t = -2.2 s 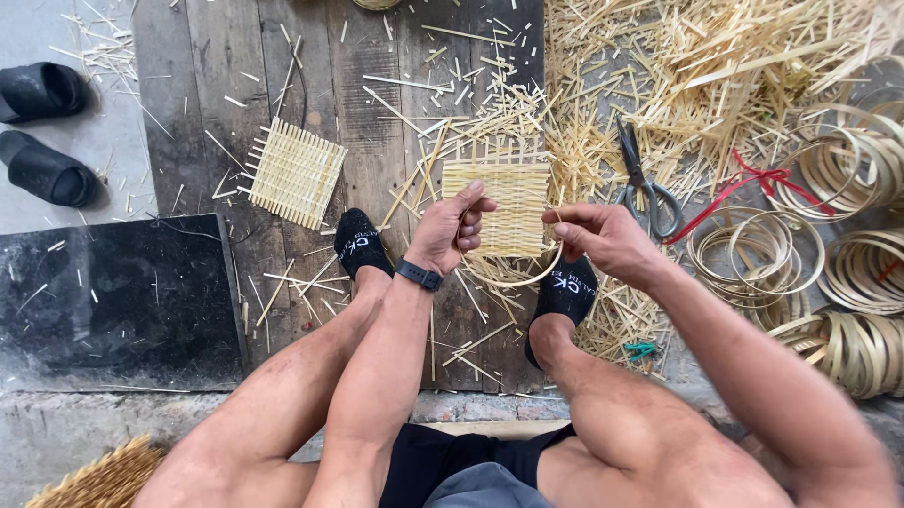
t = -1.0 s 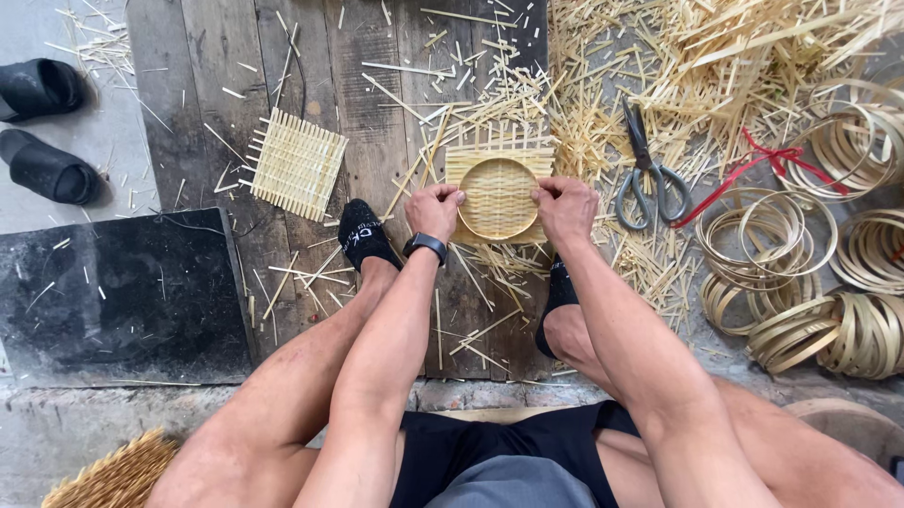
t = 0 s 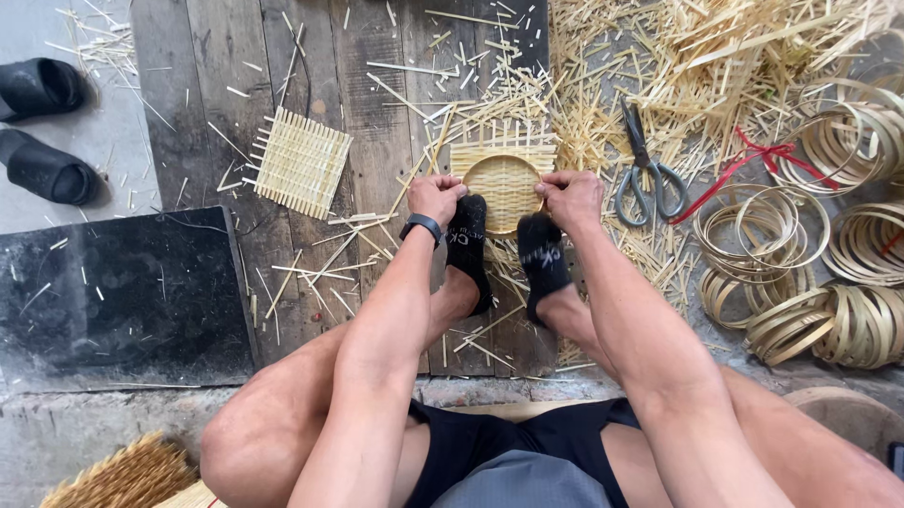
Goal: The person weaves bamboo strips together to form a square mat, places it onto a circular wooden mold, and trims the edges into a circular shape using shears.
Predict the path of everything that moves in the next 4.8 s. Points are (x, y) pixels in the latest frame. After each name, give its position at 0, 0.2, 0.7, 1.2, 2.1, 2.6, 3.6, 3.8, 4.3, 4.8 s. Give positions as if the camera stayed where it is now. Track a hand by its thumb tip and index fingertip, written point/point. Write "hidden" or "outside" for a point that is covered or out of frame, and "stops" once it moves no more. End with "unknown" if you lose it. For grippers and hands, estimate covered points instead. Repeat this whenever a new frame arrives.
woven bamboo mat: (503, 183) (501, 188) (516, 187) (511, 183) (531, 186) (527, 174) (519, 153) (519, 150) (522, 154) (523, 157)
bamboo ring: (501, 193) (501, 198) (514, 192) (511, 189) (499, 192) (492, 194) (518, 178) (517, 179) (519, 184) (521, 186)
round wooden mold: hidden hidden hidden hidden (523, 179) (493, 197) (517, 184) stops
large metal shears: (643, 165) (643, 165) (643, 165) (643, 165) (643, 165) (631, 157) (584, 186) (585, 182) (579, 179) (574, 178)
left hand: (462, 190)/(457, 186) (463, 192)/(458, 188) (509, 152)/(512, 146) (502, 150)/(502, 147) (513, 208)/(523, 205) (508, 222)/(489, 184) (529, 205)/(507, 156) (527, 208)/(517, 156) (526, 200)/(508, 155) (517, 203)/(518, 161)
right hand: (539, 187)/(547, 178) (539, 190)/(546, 181) (500, 226)/(497, 238) (535, 163)/(545, 169) (724, 174)/(747, 174) (627, 202)/(651, 180) (607, 196)/(616, 192) (591, 195)/(615, 188) (585, 200)/(615, 185) (583, 199)/(611, 183)

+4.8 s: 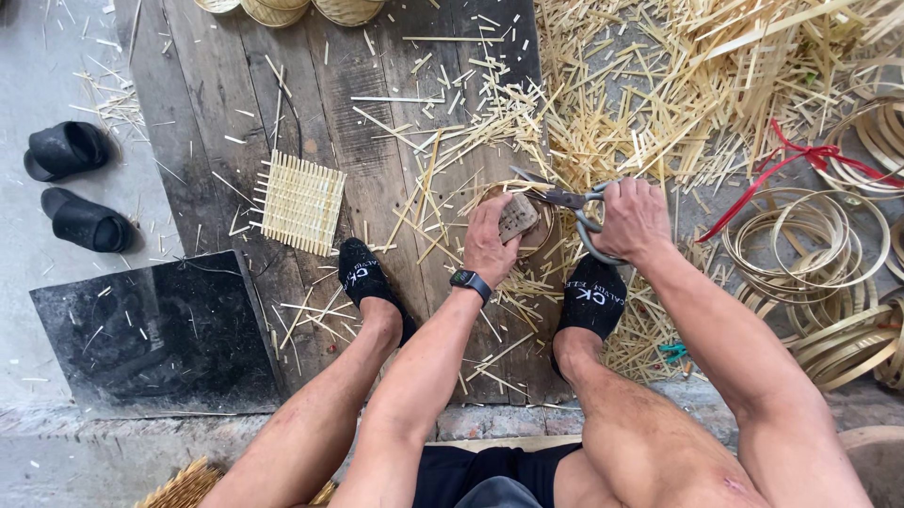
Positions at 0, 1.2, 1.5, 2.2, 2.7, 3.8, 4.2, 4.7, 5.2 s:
woven bamboo mat: (514, 190) (501, 187) (502, 182) hidden hidden hidden (534, 227) hidden hidden
bamboo ring: (516, 220) (509, 219) (510, 221) (514, 218) (517, 223) (525, 241) (530, 240) (515, 221) (524, 231)
round wooden mold: (517, 217) (511, 219) (511, 221) (516, 219) (517, 226) (522, 249) (526, 255) (514, 222) (524, 232)
large metal shears: (579, 202) (595, 204) (586, 202) (615, 199) (603, 199) (650, 176) (651, 171) (636, 217) (590, 213)
left hand: (514, 237)/(508, 195) (510, 250)/(537, 227) (508, 253)/(534, 219) (498, 251)/(530, 203) (529, 259)/(531, 215) (505, 217)/(506, 206) (506, 232)/(509, 215) (500, 202)/(481, 182) (534, 258)/(526, 202)
right hand: (593, 222)/(625, 203) (618, 213)/(640, 206) (622, 208)/(633, 204) (626, 214)/(655, 210) (620, 213)/(640, 203) (549, 229)/(553, 220) (649, 214)/(674, 185) (631, 233)/(649, 227) (613, 230)/(633, 215)

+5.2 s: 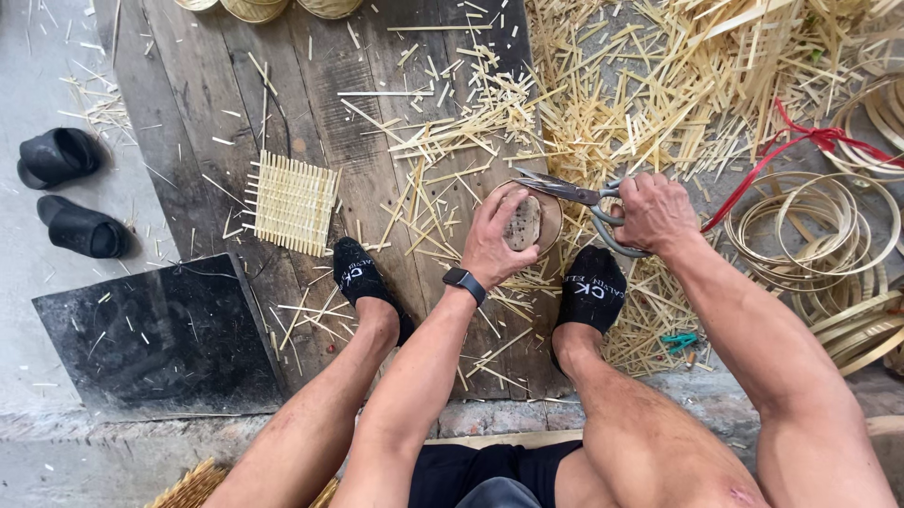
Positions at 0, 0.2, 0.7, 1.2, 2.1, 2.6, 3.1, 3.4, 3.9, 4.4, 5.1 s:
woven bamboo mat: hidden hidden hidden hidden hidden (511, 220) (489, 234) (451, 165) hidden hidden hidden
woven bamboo mat: (294, 202) (294, 202) (294, 202) (294, 202) (294, 202) (294, 202) (294, 202) (294, 202) (294, 202) (294, 202) (287, 145)
bamboo ring: (523, 220) (523, 215) (531, 221) (530, 226) (510, 211) (516, 223) (491, 233) (453, 164) hidden hidden hidden
round wooden mold: (523, 222) (520, 215) (527, 230) (528, 227) (509, 210) (531, 232) (543, 240) (560, 241) (532, 237) (515, 222) (500, 215)
large metal shears: (592, 199) (625, 177) (655, 166) stops
left hand: (534, 248)/(524, 190) (530, 233)/(510, 181) (521, 185)/(521, 180) (487, 215)/(484, 209) (493, 234)/(497, 227) (507, 224)/(503, 204) (465, 202)/(474, 212) (412, 126)/(423, 149) (505, 213)/(512, 236) (387, 206)/(365, 184) (303, 194)/(300, 189)
right hand: (616, 216)/(637, 199) (640, 197)/(666, 189) (560, 207)/(562, 202) (564, 226)/(570, 224) (539, 231)/(538, 237) (519, 250)/(527, 239) (545, 256)/(542, 242) (565, 257)/(557, 247) (547, 251)/(536, 240) (541, 230)/(535, 227) (560, 230)/(546, 232)

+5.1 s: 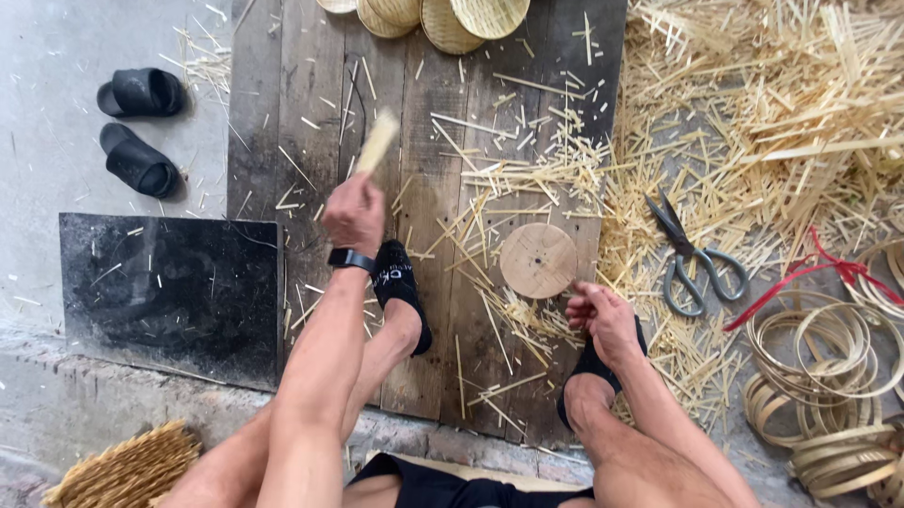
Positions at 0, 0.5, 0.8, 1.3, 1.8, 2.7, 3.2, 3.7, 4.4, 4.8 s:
woven bamboo mat: (376, 145) (544, 266) (539, 264) (539, 261) (537, 257) (538, 272) stops
bamboo ring: hidden hidden hidden hidden hidden (675, 299) (587, 385) (578, 345) (547, 345) (542, 273)
left hand: (375, 191)/(374, 186) (516, 288)/(500, 264) (499, 265)/(490, 255) (498, 263)/(475, 249) (526, 298)/(517, 293) (654, 331)/(662, 302) (574, 271)/(579, 318) (540, 259)/(552, 294) (526, 269)/(511, 295) (497, 241)/(497, 248)
right hand: (592, 287)/(576, 287) (571, 267)/(574, 256) (568, 263)/(576, 254) (566, 261)/(577, 253) (566, 256)/(579, 249) (712, 330)/(712, 321) (588, 338)/(585, 322) (597, 303)/(598, 287) (584, 277)/(614, 312) (580, 272)/(583, 273)

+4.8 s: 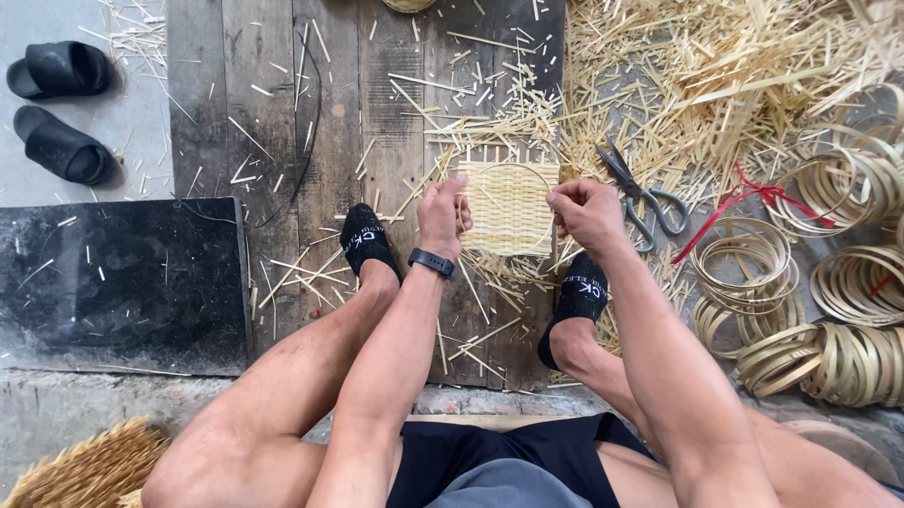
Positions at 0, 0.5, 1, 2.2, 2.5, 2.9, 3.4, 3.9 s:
left hand: (462, 180)/(462, 188) (465, 201)/(459, 199) (464, 200)/(457, 196) (493, 177)/(491, 165) (507, 171)/(508, 168) (506, 169)/(506, 170) (499, 165)/(500, 171) (496, 209)/(511, 200)
right hand: (544, 199)/(547, 201) (540, 200)/(544, 194) (538, 197)/(542, 193) (502, 233)/(500, 247) (498, 245)/(493, 257) (529, 181)/(538, 177) (535, 174)/(539, 182) (731, 197)/(743, 203)

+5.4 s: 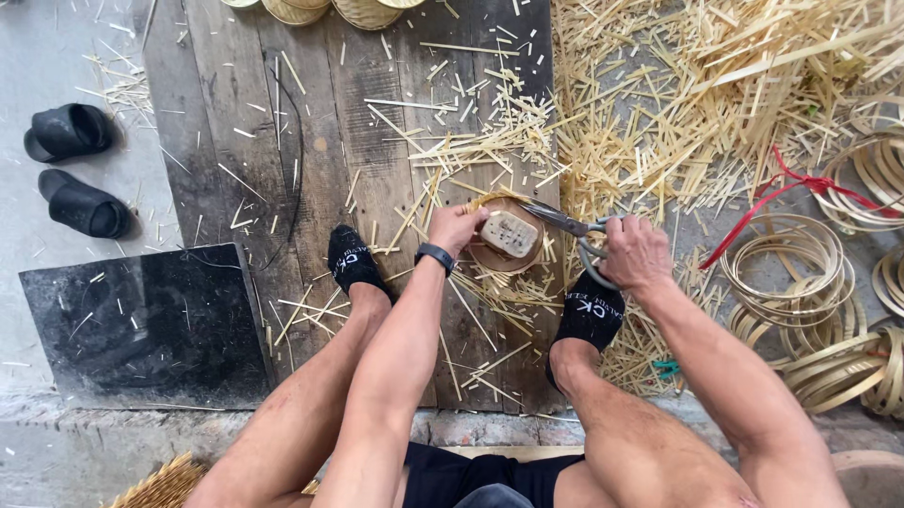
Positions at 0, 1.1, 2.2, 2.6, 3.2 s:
large metal shears: (581, 230) (585, 228) (597, 222) (590, 220) (576, 218)
left hand: (486, 212)/(482, 215) (529, 248)/(499, 200) (510, 258)/(518, 214) (516, 258)/(524, 223) (528, 253)/(531, 236)
right hand: (609, 244)/(619, 229) (587, 248)/(621, 228) (615, 229)/(635, 228) (607, 230)/(629, 225) (599, 235)/(623, 221)

